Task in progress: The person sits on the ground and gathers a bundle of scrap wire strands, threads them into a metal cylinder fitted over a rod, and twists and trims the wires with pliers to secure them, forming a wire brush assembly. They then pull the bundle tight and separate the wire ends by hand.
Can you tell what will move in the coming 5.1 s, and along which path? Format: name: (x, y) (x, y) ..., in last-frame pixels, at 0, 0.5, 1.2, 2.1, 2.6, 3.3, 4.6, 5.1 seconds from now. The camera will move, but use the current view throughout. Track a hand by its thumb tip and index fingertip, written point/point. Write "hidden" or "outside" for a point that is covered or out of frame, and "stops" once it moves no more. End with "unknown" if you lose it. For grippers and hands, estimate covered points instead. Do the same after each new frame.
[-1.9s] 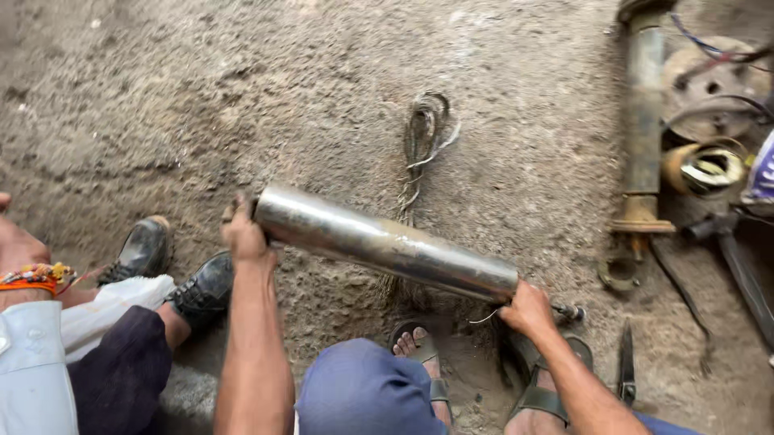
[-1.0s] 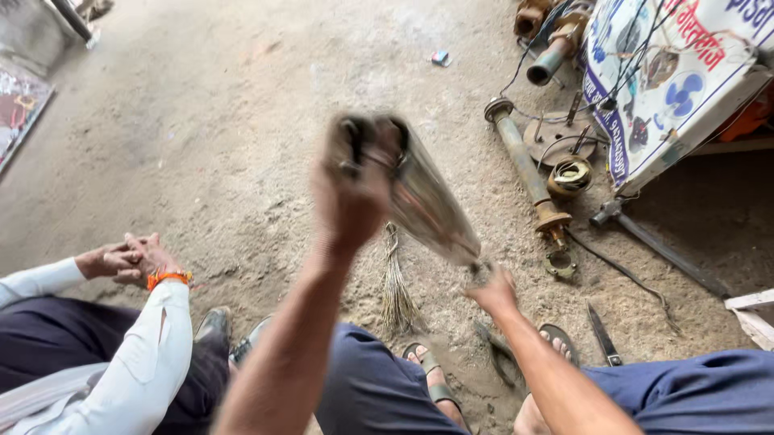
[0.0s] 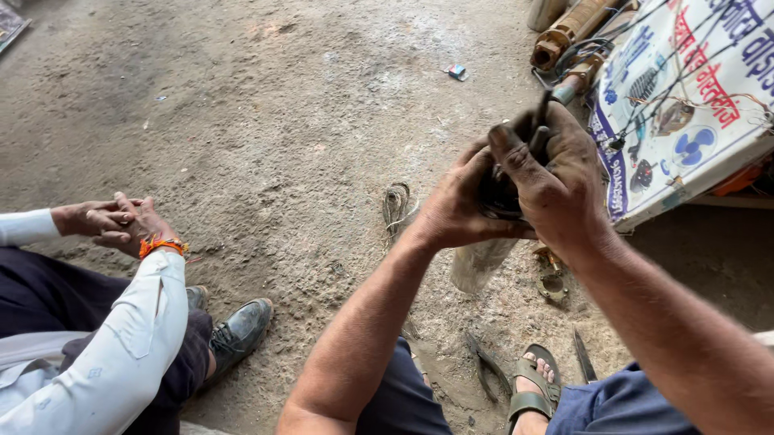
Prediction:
steel cylindrical motor housing: (486, 248) (522, 198) (556, 204) (534, 216) (482, 225) (518, 230) (526, 249) (487, 270)
bundle of winding wire strands: hidden hidden (582, 191) (582, 232) (495, 207) (520, 193) (546, 192) (538, 192)
long metal rod: (541, 111) (603, 108) (687, 103) (589, 121) (527, 132) (564, 131) hidden (500, 157)
long threaded metal rod: hidden hidden (710, 141) (623, 147) (564, 151) (613, 137) hidden (541, 155)
left hand: (528, 234)/(511, 132) (567, 203)/(535, 152) (588, 245)/(549, 146) (591, 256)/(519, 173) (517, 255)/(490, 191) (527, 214)/(513, 203) (548, 221)/(537, 193) (524, 216)/(515, 205)
right hand: (497, 144)/(511, 141) (580, 97)/(553, 158) (660, 110)/(632, 149) (623, 204)/(601, 231) (520, 140)/(517, 155) (525, 131)/(541, 165) (582, 158)/(584, 161) (568, 208)/(533, 212)

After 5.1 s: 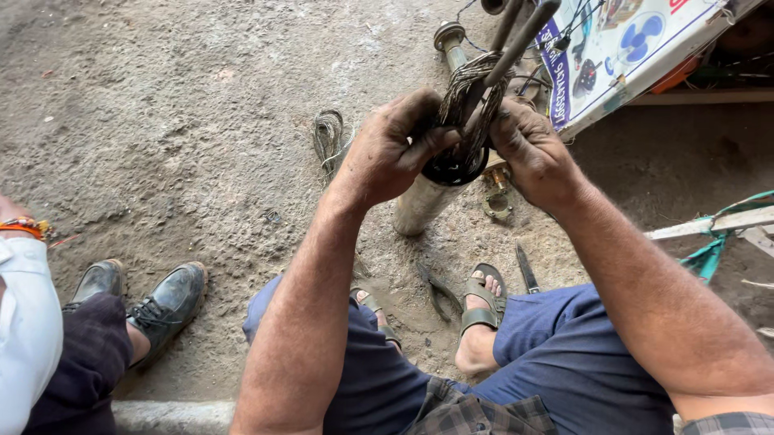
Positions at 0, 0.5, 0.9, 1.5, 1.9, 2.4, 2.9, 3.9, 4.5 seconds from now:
steel cylindrical motor housing: (435, 187) (435, 187) (435, 187) (435, 187) (435, 187) (435, 187) (435, 187) (373, 202) (429, 200)
bundle of winding wire strands: (472, 103) (453, 121) (434, 116) (439, 124) (445, 133) (453, 149) (457, 131) (447, 122) (470, 132)
long metal rod: (501, 36) (501, 36) (501, 36) (501, 36) (501, 36) (501, 36) (501, 36) (451, 57) (449, 74)
long threaded metal rod: (520, 42) (520, 42) (520, 42) (520, 42) (520, 42) (520, 42) (520, 42) (507, 42) (504, 61)
left hand: (456, 135)/(447, 123) (427, 138)/(429, 124) (414, 136)/(414, 112) (429, 176)/(423, 158) (421, 180)/(416, 167) (418, 187)/(420, 176) (425, 177)/(424, 166) (415, 177)/(409, 171) (435, 185)/(424, 184)
right hand: (504, 120)/(467, 129) (466, 156)/(455, 157) (436, 169)/(430, 160) (427, 188)/(428, 167) (438, 194)/(431, 168) (461, 200)/(441, 187) (478, 159)/(464, 196) (493, 154)/(516, 183) (578, 148)/(544, 205)

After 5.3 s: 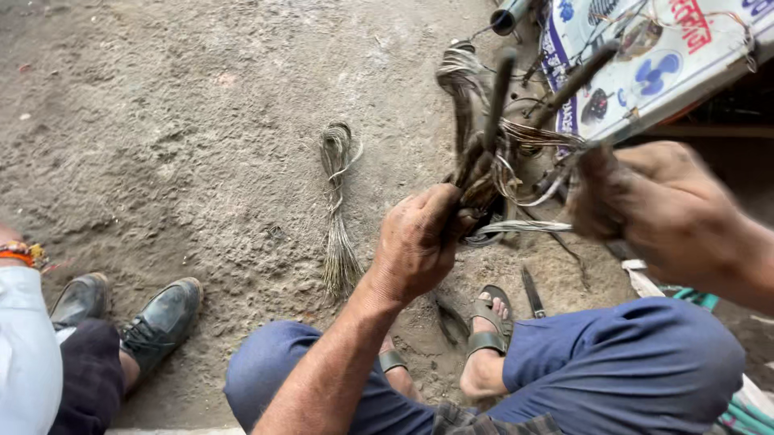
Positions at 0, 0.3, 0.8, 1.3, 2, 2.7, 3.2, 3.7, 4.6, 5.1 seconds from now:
steel cylindrical motor housing: (486, 225) (482, 217) (509, 233) (495, 179) (425, 249) (436, 252) (441, 238) (494, 218) (461, 187) (468, 186)
bundle of winding wire strands: (508, 135) (579, 104) (595, 148) (569, 226) (340, 342) (380, 342) (483, 302) (527, 185) (545, 152) (551, 162)
long metal rod: (498, 103) (515, 70) (539, 95) (459, 188) (423, 262) (447, 248) (350, 277) (464, 130) (583, 125) (597, 145)
long threaded metal rod: (574, 85) (591, 53) (613, 86) (567, 154) hidden hidden hidden (533, 99) hidden hidden
left hand: (467, 219)/(458, 207) (476, 192)/(464, 195) (494, 214)/(483, 204) (491, 242)/(482, 225) (394, 314)/(392, 293) (410, 308)/(411, 295) (422, 290)/(414, 254) (497, 208)/(468, 216) (491, 230)/(482, 217) (485, 230)/(480, 216)
right hand: (601, 151)/(608, 218) (729, 130)/(698, 197) (753, 185)/(679, 182) (607, 233)/(621, 213) (505, 400)/(478, 362) (485, 382)/(464, 355) (560, 298)/(554, 271) (540, 266)/(558, 239) (524, 209)/(508, 191) (536, 222)/(510, 223)

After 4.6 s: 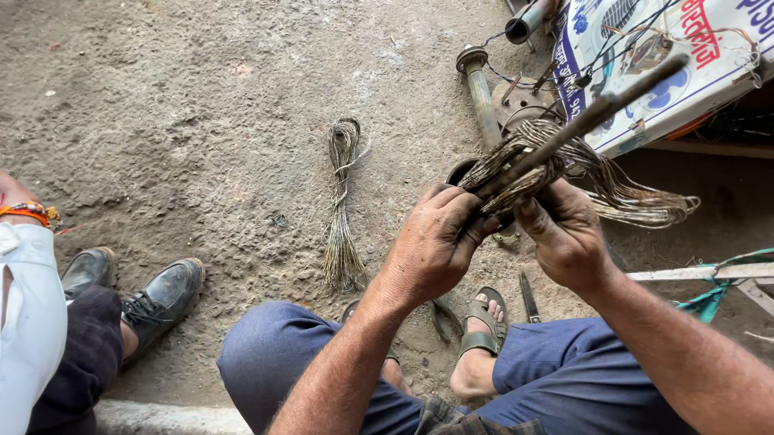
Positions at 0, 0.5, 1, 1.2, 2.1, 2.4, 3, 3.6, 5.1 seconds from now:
steel cylindrical motor housing: (464, 179) (471, 179) (485, 186) (494, 192) (444, 209) (443, 243) (429, 208) (443, 188) (489, 196)
bundle of winding wire strands: (550, 151) (555, 161) (577, 169) (593, 160) (512, 252) (518, 339) (515, 226) (521, 156) (561, 132)
long metal rod: (587, 121) (598, 143) (630, 175) (646, 161) (531, 329) (504, 338) (536, 271) (523, 151) (509, 133)
long threaded metal rod: hidden hidden (684, 146) (700, 127) (592, 236) (487, 423) (577, 176) (540, 91) (555, 74)
left hand: (492, 224)/(483, 212) (486, 224)/(482, 210) (501, 267)/(500, 219) (506, 262)/(509, 223) (457, 282)/(455, 262) (452, 321)/(448, 292) (465, 276)/(459, 250) (470, 226)/(469, 211) (489, 219)/(485, 201)
right hand: (526, 207)/(512, 189) (537, 220)/(512, 220) (568, 228)/(539, 256) (583, 223)/(572, 264) (580, 292)/(551, 258) (569, 297)/(545, 300) (570, 276)/(530, 289) (579, 186)/(551, 230) (616, 168)/(639, 156)

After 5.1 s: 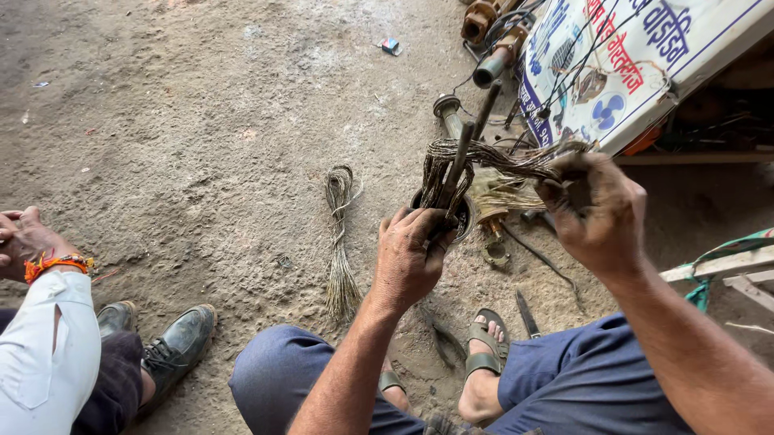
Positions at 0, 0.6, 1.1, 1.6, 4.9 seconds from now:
steel cylindrical motor housing: (450, 215) (459, 203) (418, 193) (395, 196) (353, 262)
bundle of winding wire strands: (496, 157) (487, 181) (499, 162) (418, 81) (321, 167)
long metal rod: (457, 163) (463, 144) (458, 159) (431, 152) hidden
long threaded metal rod: (484, 115) (488, 108) (491, 117) (467, 107) hidden
left hand: (453, 234)/(447, 219) (455, 228)/(449, 219) (464, 232)/(454, 220) (460, 232)/(448, 207) (336, 177)/(336, 171)
right hand: (540, 180)/(560, 169) (508, 206)/(507, 184) (585, 143)/(583, 110) (516, 23)/outside (412, 237)/(409, 187)

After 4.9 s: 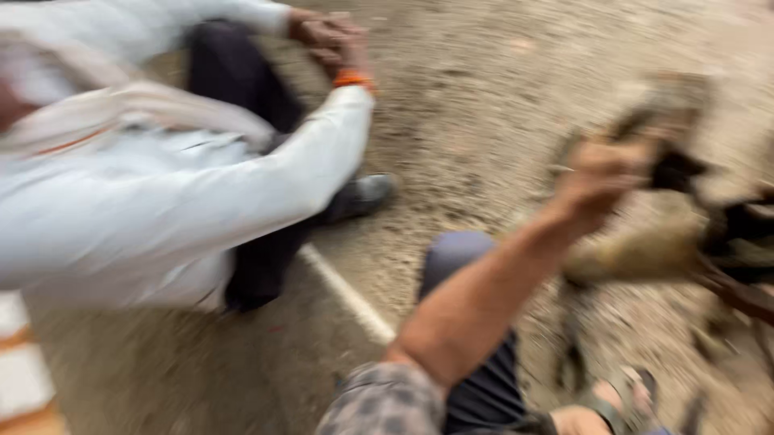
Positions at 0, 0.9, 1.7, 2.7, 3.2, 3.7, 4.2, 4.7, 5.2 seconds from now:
steel cylindrical motor housing: (635, 242) outside outside stops
bundle of winding wire strands: (653, 115) (654, 146) (654, 144) (646, 138) (653, 134) (620, 157) (611, 169) (610, 145) (606, 144)
dark cutting pliers: (571, 350) (571, 350) (588, 357) (768, 303) outside (708, 327) (695, 327) (771, 326) (667, 316)
left hand: (666, 136)/(666, 129) (688, 243)/(693, 195) (667, 236)/(685, 219) (671, 236)/(715, 224) (681, 236)/(719, 223) (680, 262)/(670, 245) (679, 267)/(694, 244) (680, 258)/(697, 238) (668, 282)/(686, 269)
right hand: (699, 259)/(747, 201) (695, 307)/outside (590, 358)/(596, 348) (773, 430)/(706, 371) outside/(731, 345) (658, 389)/(687, 362) (642, 402)/(641, 329) outside/(704, 369) (635, 353)/(643, 321)

